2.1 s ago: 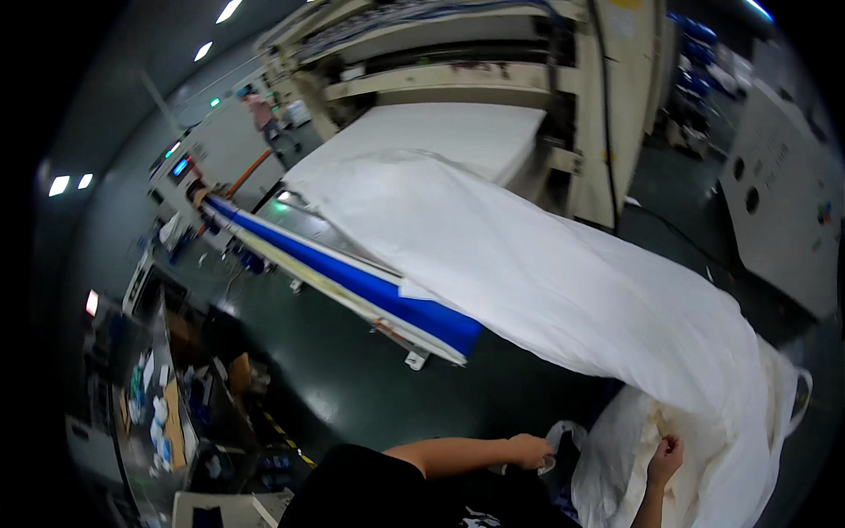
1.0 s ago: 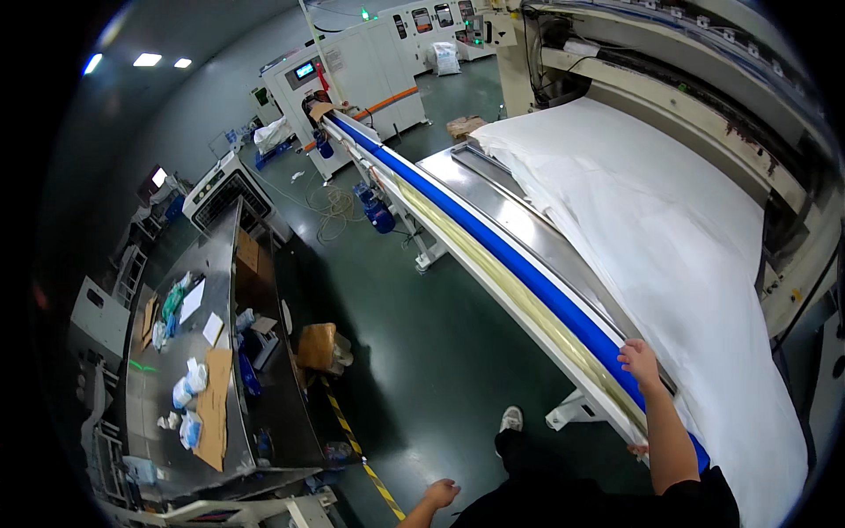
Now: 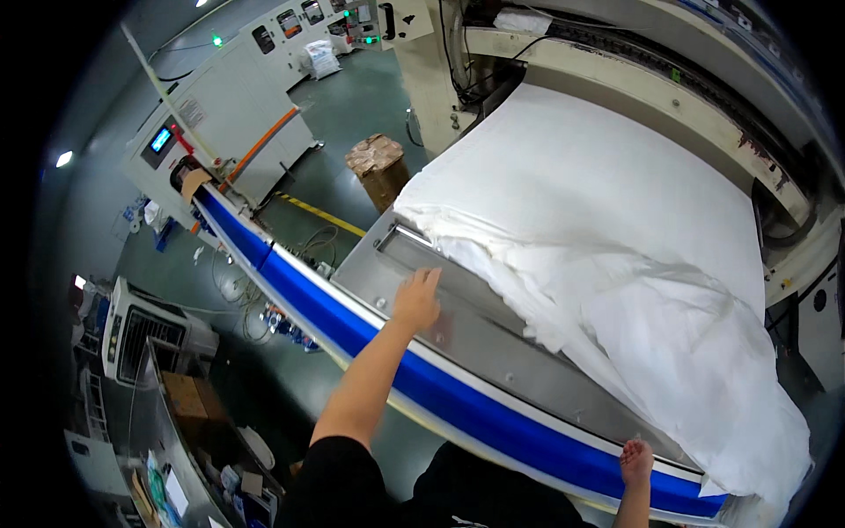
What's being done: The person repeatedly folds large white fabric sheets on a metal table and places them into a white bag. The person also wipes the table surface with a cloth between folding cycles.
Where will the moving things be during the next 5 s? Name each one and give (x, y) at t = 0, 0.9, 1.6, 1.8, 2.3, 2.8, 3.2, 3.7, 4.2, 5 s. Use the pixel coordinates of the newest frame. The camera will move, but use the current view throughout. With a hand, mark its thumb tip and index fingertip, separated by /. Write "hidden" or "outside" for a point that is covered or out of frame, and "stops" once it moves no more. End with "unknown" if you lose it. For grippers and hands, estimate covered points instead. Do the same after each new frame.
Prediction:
large crumpled white fabric sheet: (654, 330) (630, 326) (680, 303) (736, 338) (686, 384) (645, 354) (621, 323) (612, 303) (612, 297) (685, 401)
left hand: (434, 301)/(435, 271) (437, 232)/(452, 206) (494, 149)/(509, 157) (459, 164)/(471, 182) (489, 323)/(476, 288) (488, 349)/(495, 331) (452, 257)/(455, 247) (466, 210)/(469, 195) (465, 184)/(475, 176) (534, 356)/(550, 343)
right hand: (638, 438)/(634, 440) (554, 443)/(553, 444) (629, 297)/(595, 284) (712, 283)/(689, 248) (676, 403)/(666, 376) (621, 442)/(618, 439) (597, 416)/(621, 392) (599, 434)/(628, 411) (594, 413)/(618, 392) (625, 468)/(630, 456)

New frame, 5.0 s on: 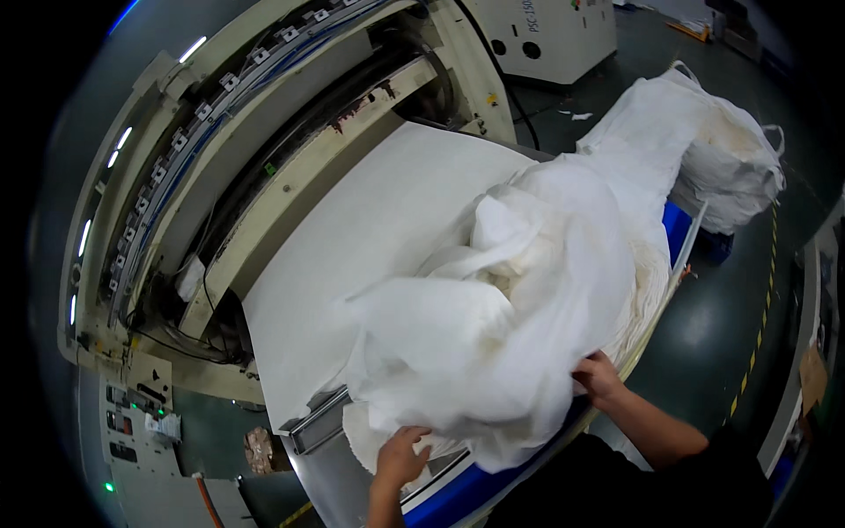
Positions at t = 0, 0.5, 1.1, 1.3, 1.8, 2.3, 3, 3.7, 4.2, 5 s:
large crumpled white fabric sheet: (528, 290) (551, 291) (560, 278) (561, 273) (592, 221) (647, 116) (709, 2) (708, 134) (703, 139) (697, 118)
left hand: (420, 440)/(414, 422) (462, 331)/(451, 330) unknown
right hand: (577, 367)/(571, 355) (653, 257)/(665, 273) (585, 310)/(559, 325) (579, 301)/(550, 313) (684, 282)/(661, 285) (747, 173)/(730, 169) unknown

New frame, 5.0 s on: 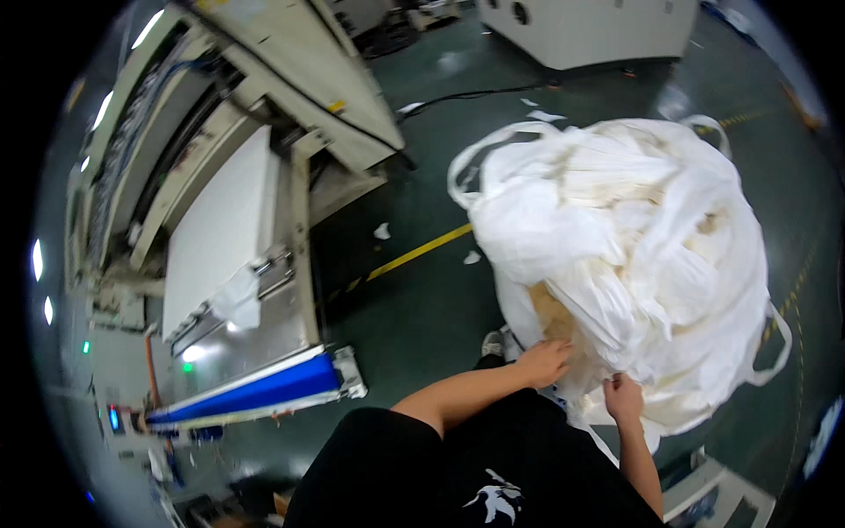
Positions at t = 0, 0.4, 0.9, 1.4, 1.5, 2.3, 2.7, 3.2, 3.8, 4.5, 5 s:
large crumpled white fabric sheet: (621, 231) (595, 223) (551, 252) stops
left hand: (562, 369)/(567, 350) (415, 414)/(414, 413) (429, 447)/(430, 444) (364, 472)/(368, 469) (336, 475)/(341, 471) (259, 486)/(263, 486) (222, 457)/(227, 460) (203, 424)/(208, 428) (194, 388)/(198, 390) (185, 350)/(182, 352) (182, 350)/(177, 349)
right hand: (606, 382)/(618, 370) (586, 341)/(588, 319) (603, 324)/(607, 316) (392, 454)/(392, 451) (345, 473)/(350, 470) (247, 486)/(251, 486) (214, 459)/(217, 458) (209, 355)/(209, 348) (218, 338)/(218, 332) (220, 337)/(220, 335) (214, 334)/(214, 333)

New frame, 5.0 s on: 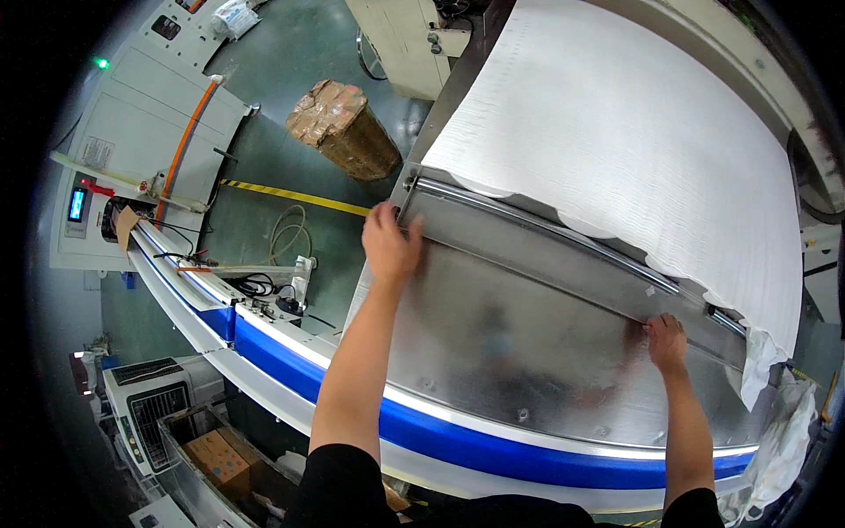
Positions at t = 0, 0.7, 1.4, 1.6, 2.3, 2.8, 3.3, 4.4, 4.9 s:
flat stack of folded white sheets: (634, 152) (634, 152) (634, 152) (634, 152) (634, 152) (634, 152) (634, 152) (603, 167) (649, 194)
left hand: (421, 226)/(395, 207) (455, 254)/(448, 247) (493, 327)/(497, 311) (492, 329)/(494, 311) (490, 296)/(480, 272) (487, 289)/(477, 263) (445, 198)/(448, 176) (434, 218)/(435, 199) (414, 213)/(419, 197)
right hand: (649, 327)/(652, 326) (630, 323)/(634, 318) (700, 348)/(703, 349) (661, 331)/(664, 337) (469, 176)/(473, 176) (466, 169)/(472, 169) (466, 165)/(471, 164) (467, 181)/(468, 184) (714, 300)/(707, 322)

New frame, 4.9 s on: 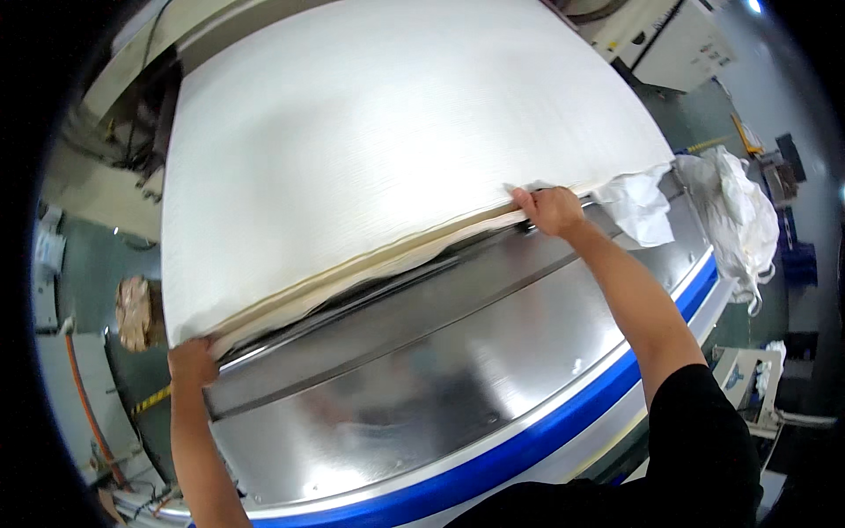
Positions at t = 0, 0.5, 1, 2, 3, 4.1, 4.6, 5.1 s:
small white fabric scrap: (638, 206) (638, 206) (638, 206) (505, 338) (530, 401) (685, 253) hidden hidden
flat stack of folded white sheets: (383, 152) (404, 160) (398, 168) (382, 114) stops
left hand: (205, 371)/(201, 352) (192, 370)/(190, 361) (188, 372)/(187, 368) (494, 411)/(472, 387) (560, 479)/(552, 462) (676, 395)/(683, 389) (634, 403)/(619, 406) (517, 445)/(504, 436)
right hand: (512, 191)/(532, 212) (625, 165)/(632, 174) (651, 178)/(647, 174) (561, 365)/(558, 332) (584, 433)/(577, 415) (750, 294)/(736, 280) (685, 281)/(682, 285) (555, 341)/(553, 341)

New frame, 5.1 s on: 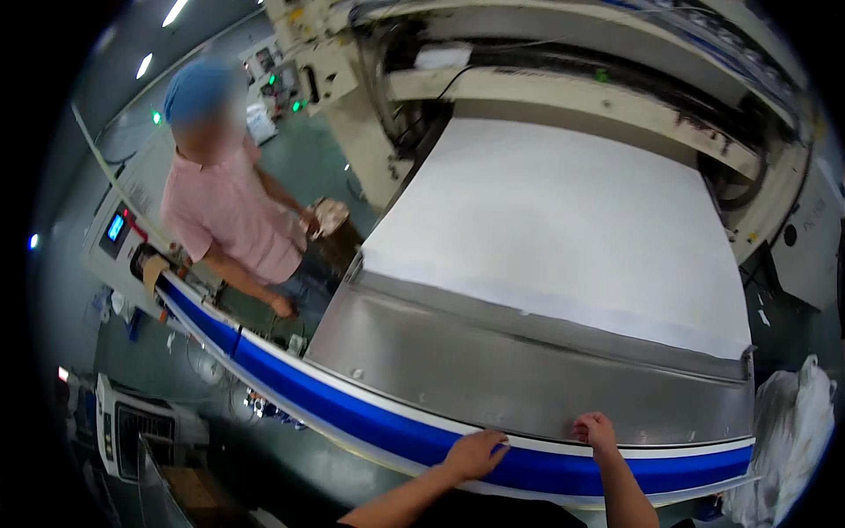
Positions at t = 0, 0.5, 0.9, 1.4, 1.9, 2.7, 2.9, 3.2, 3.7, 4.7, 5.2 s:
flat stack of folded white sheets: (568, 224) (568, 224) (568, 224) (568, 224) (568, 224) (466, 230) (467, 229) (470, 228) (541, 247) (499, 239) (469, 233)
left hand: (507, 447)/(504, 439) (421, 341)/(417, 328) (417, 317)/(409, 299) (417, 318)/(410, 303) (385, 263)/(381, 242) (387, 268)/(385, 252) (386, 274)/(381, 260) (382, 275)/(380, 262) (376, 274)/(379, 268) (373, 274)/(374, 255) (384, 270)/(385, 253)
right hand: (583, 415)/(582, 418) (478, 323)/(484, 325) (422, 258)/(425, 260) (399, 243)/(403, 244) (401, 241)/(403, 242) (402, 241)/(406, 241) (401, 240)/(407, 241) (399, 242)/(403, 243) (576, 299)/(588, 320) (556, 286)/(555, 280) (404, 250)/(409, 250)

